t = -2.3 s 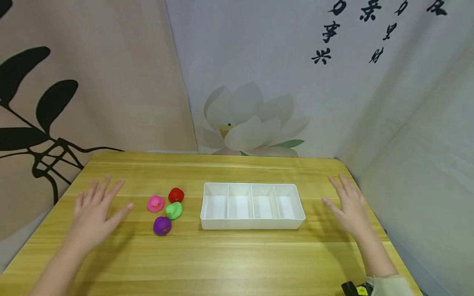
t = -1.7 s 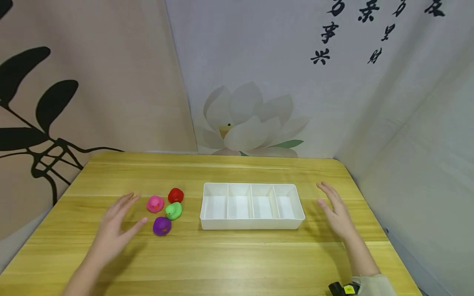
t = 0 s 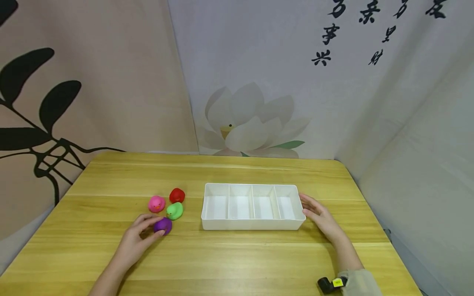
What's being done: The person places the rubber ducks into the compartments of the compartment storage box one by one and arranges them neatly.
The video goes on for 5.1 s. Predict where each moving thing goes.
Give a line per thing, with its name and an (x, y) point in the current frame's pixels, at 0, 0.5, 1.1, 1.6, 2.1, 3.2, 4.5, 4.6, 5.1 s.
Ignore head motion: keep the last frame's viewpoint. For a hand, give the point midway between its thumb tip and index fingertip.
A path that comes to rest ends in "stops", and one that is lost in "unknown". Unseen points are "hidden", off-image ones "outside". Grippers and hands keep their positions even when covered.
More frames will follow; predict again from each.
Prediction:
purple rubber duck: (164, 226) (164, 226) (166, 227) (169, 225) (178, 217) (214, 202) (263, 202) (267, 202) (276, 201)
left hand: (160, 225) (162, 224) (163, 225) (167, 223) (177, 216) (212, 201) (261, 202) (264, 203) (274, 200)

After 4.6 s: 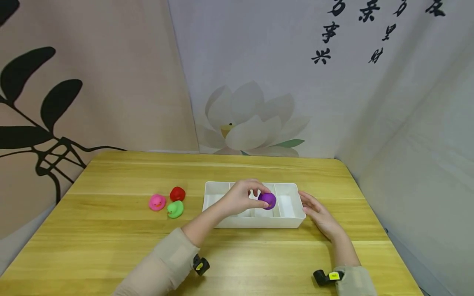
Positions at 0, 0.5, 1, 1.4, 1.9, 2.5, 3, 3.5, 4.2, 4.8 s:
purple rubber duck: (267, 200) (276, 199) (282, 195) (285, 196) (287, 200) (286, 202) (287, 203) stops
left hand: (265, 201) (274, 198) (280, 195) (283, 195) (285, 199) (286, 201) (286, 202) (284, 205) (286, 199) (285, 193)

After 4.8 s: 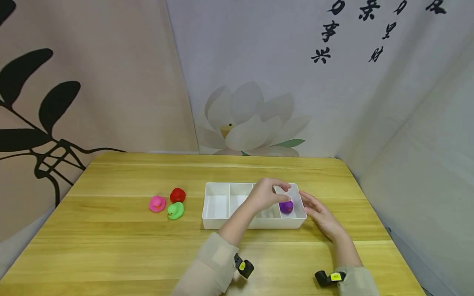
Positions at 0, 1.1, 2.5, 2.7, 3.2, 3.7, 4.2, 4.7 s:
pink rubber duck: (157, 204) (157, 204) (157, 204) (157, 204) (158, 204) (158, 204) (152, 198) (158, 191)
left hand: (285, 193) (234, 193) (147, 193) (149, 197) (152, 199) (152, 201) (146, 195) (153, 189)

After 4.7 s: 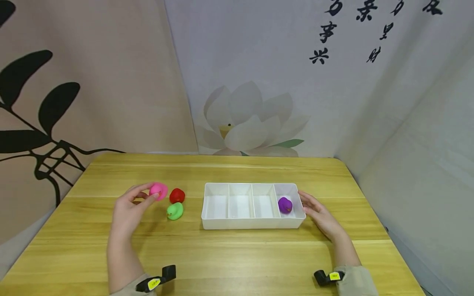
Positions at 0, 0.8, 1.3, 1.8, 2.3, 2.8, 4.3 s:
pink rubber duck: (159, 192) (190, 185) (213, 188) (236, 195) (253, 202) (265, 205) (263, 204)
left hand: (153, 189) (185, 183) (209, 187) (234, 193) (251, 201) (263, 204) (262, 202)

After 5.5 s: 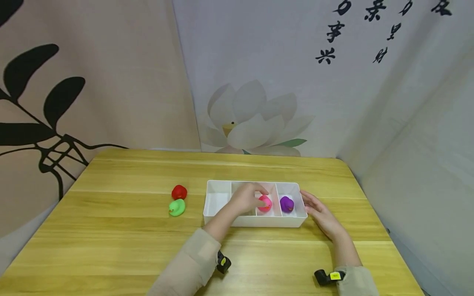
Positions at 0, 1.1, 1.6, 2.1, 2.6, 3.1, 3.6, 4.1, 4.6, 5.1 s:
green rubber duck: (177, 207) (177, 207) (177, 207) (177, 207) (177, 207) (177, 207) (178, 207) (179, 208) (175, 201) (181, 193)
left hand: (263, 199) (239, 190) (210, 188) (179, 190) (169, 198) (170, 203) (172, 204) (173, 205) (170, 199) (176, 191)

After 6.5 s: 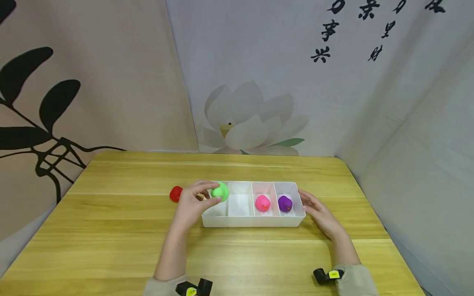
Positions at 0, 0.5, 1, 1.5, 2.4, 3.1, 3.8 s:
green rubber duck: (220, 192) (231, 195) (237, 198) (239, 200) (238, 204) stops
left hand: (215, 193) (228, 196) (234, 197) (236, 200) (237, 202) stops

